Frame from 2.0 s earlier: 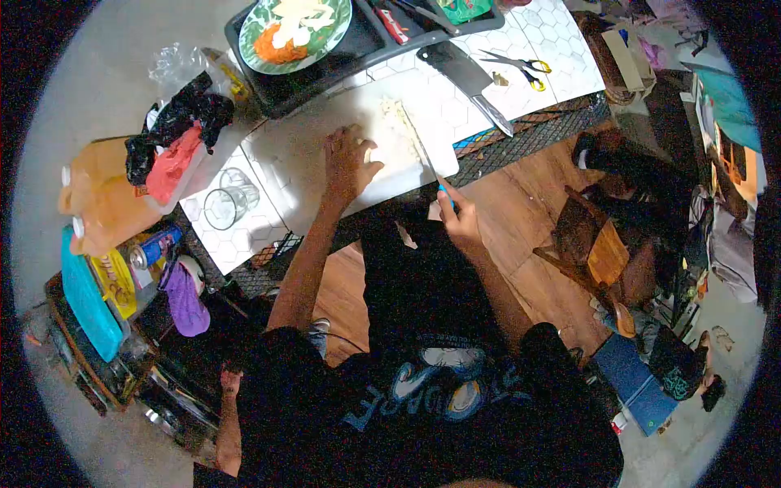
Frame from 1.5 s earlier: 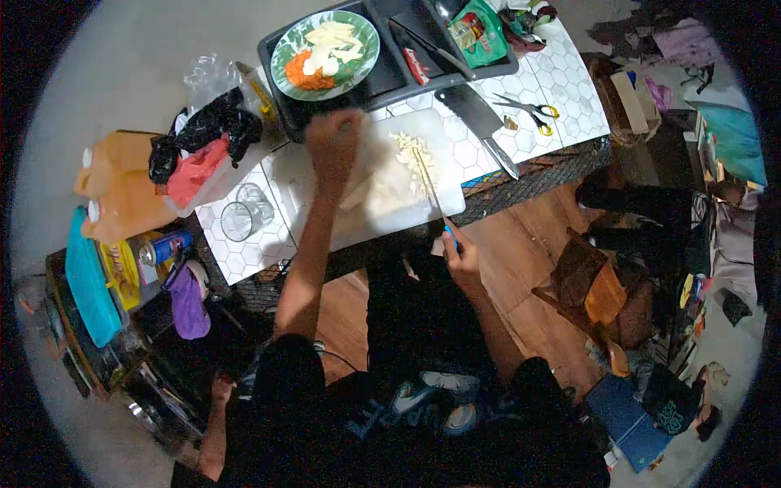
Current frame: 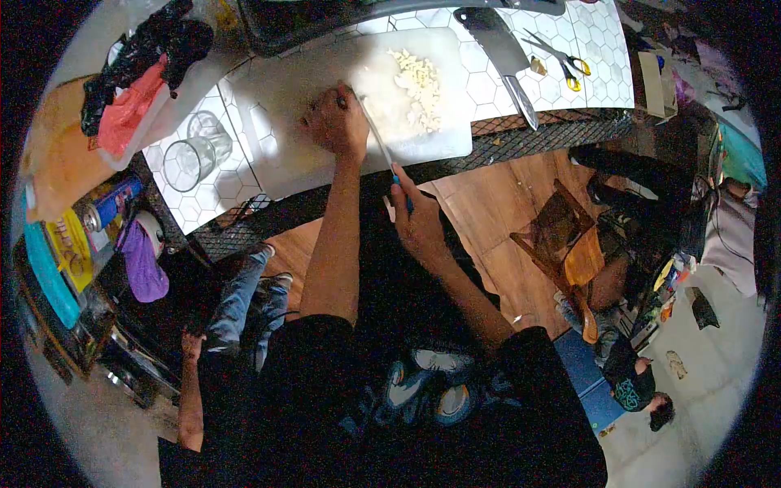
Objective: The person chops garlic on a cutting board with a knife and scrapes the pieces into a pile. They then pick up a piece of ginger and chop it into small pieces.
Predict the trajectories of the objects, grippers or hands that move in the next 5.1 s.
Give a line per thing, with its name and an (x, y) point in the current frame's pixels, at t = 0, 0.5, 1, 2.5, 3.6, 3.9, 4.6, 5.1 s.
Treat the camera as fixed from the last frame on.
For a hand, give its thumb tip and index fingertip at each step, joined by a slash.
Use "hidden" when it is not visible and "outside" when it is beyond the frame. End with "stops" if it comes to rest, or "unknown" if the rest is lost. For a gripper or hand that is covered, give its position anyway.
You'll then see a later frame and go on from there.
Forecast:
blue-handled knife: (384, 150) (386, 151) (384, 152) (383, 150) (389, 149) (393, 154) (443, 139) (452, 144)
left hand: (343, 86)/(341, 95) (343, 88)/(339, 96) (340, 89)/(335, 94) (338, 94)/(336, 99) (338, 89)/(331, 98) (342, 88)/(337, 94) (386, 111)/(376, 94) outside
right hand: (394, 188)/(395, 167) (396, 189)/(398, 167) (392, 189)/(395, 170) (388, 180)/(392, 165) (398, 172)/(397, 161) (403, 183)/(404, 169) (449, 184)/(453, 161) (462, 184)/(464, 162)

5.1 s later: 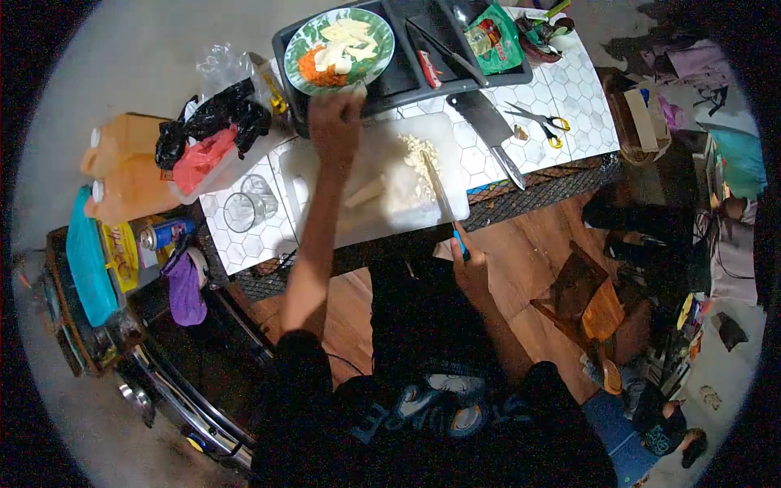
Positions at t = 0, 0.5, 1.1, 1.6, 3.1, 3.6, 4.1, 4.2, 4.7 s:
blue-handled knife: (447, 207) (440, 214) (400, 215) (398, 217) stops
long pale piece of ginger: (364, 194) (364, 194) (370, 186) (375, 180) hidden hidden hidden hidden hidden
left hand: (359, 97)/(352, 96) (344, 116)/(334, 103) (367, 167)/(362, 161) (365, 167)/(358, 159) (366, 169)/(353, 160) (365, 167)/(356, 162) (363, 169)/(354, 164) stops
right hand: (456, 239)/(458, 222) (449, 245)/(450, 231) (413, 241)/(412, 225) (407, 246)/(409, 230) (399, 251)/(403, 231) (397, 252)/(403, 233) (399, 251)/(402, 234) stops

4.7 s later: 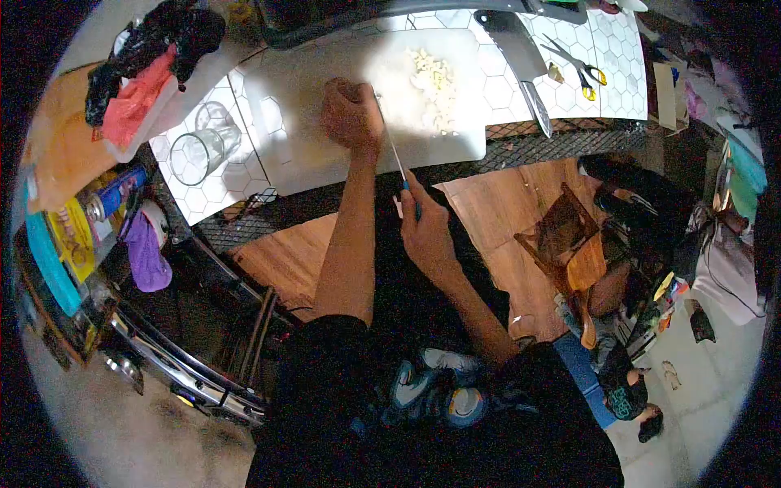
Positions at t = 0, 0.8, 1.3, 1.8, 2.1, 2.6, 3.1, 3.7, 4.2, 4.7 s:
blue-handled knife: (395, 154) (395, 146) (397, 140) (412, 158) (441, 150) (445, 157) (411, 159) (399, 150) stops
long pale piece of ginger: hidden hidden hidden hidden (388, 105) (353, 132) (358, 122) (361, 112) stops
left hand: (358, 90)/(346, 87) (352, 85)/(339, 81) (353, 87)/(340, 80) (354, 83)/(343, 82) (396, 97)/(380, 88) outside (364, 102)/(358, 94) (361, 99)/(358, 101) stops
right hand: (403, 193)/(406, 173) (400, 179)/(401, 161) (405, 172)/(405, 155) (425, 193)/(424, 177) (450, 194)/(445, 176) (458, 197)/(456, 176) (425, 199)/(423, 175) (411, 189)/(412, 166) (405, 193)/(408, 169) (403, 193)/(407, 171)

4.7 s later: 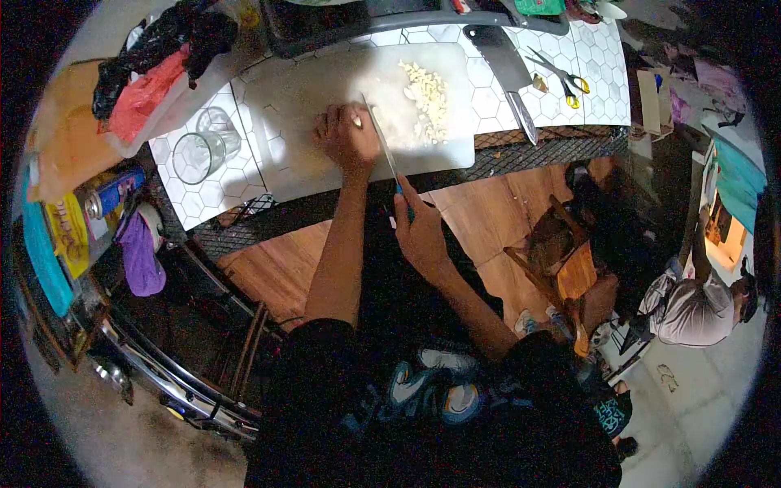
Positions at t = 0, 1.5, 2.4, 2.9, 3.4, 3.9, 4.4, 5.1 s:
blue-handled knife: (388, 156) (390, 143) (441, 144) (451, 152) (440, 151) (417, 155) (401, 153) (396, 144)
long pale piece of ginger: (358, 121) (360, 121) (389, 126) (353, 132) (353, 132) (380, 126) (374, 118) (370, 120)
left hand: (356, 110)/(353, 115) (358, 114)/(354, 117) (394, 128)/(385, 113) (412, 100)/(399, 97) (349, 14)/(342, 10) (367, 112)/(360, 109) stops
right hand: (396, 197)/(400, 176) (401, 177)/(403, 159) (453, 182)/(451, 165) (461, 191)/(460, 172) (450, 190)/(447, 175) (428, 193)/(426, 179) (412, 190)/(412, 169) (407, 181)/(410, 163)

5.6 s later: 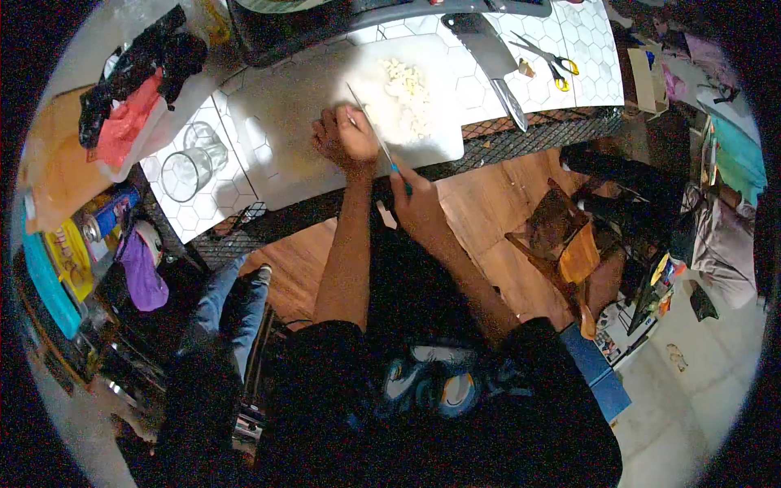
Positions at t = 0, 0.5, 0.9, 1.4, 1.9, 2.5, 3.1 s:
blue-handled knife: (379, 140) (386, 146) (377, 129) (409, 152) (442, 144) (443, 148) (394, 150)
thin pale ginger slice: hidden hidden hidden hidden (386, 115) outside hidden
left hand: (351, 109)/(347, 110) (351, 111)/(346, 111) (349, 109)/(341, 110) (348, 110)/(339, 109) (386, 113)/(377, 99) outside (350, 103)/(343, 95)
right hand: (394, 174)/(394, 158) (398, 177)/(397, 166) (393, 159)/(393, 146) (422, 188)/(419, 172) (459, 184)/(455, 167) (456, 186)/(453, 167) (409, 186)/(408, 166)

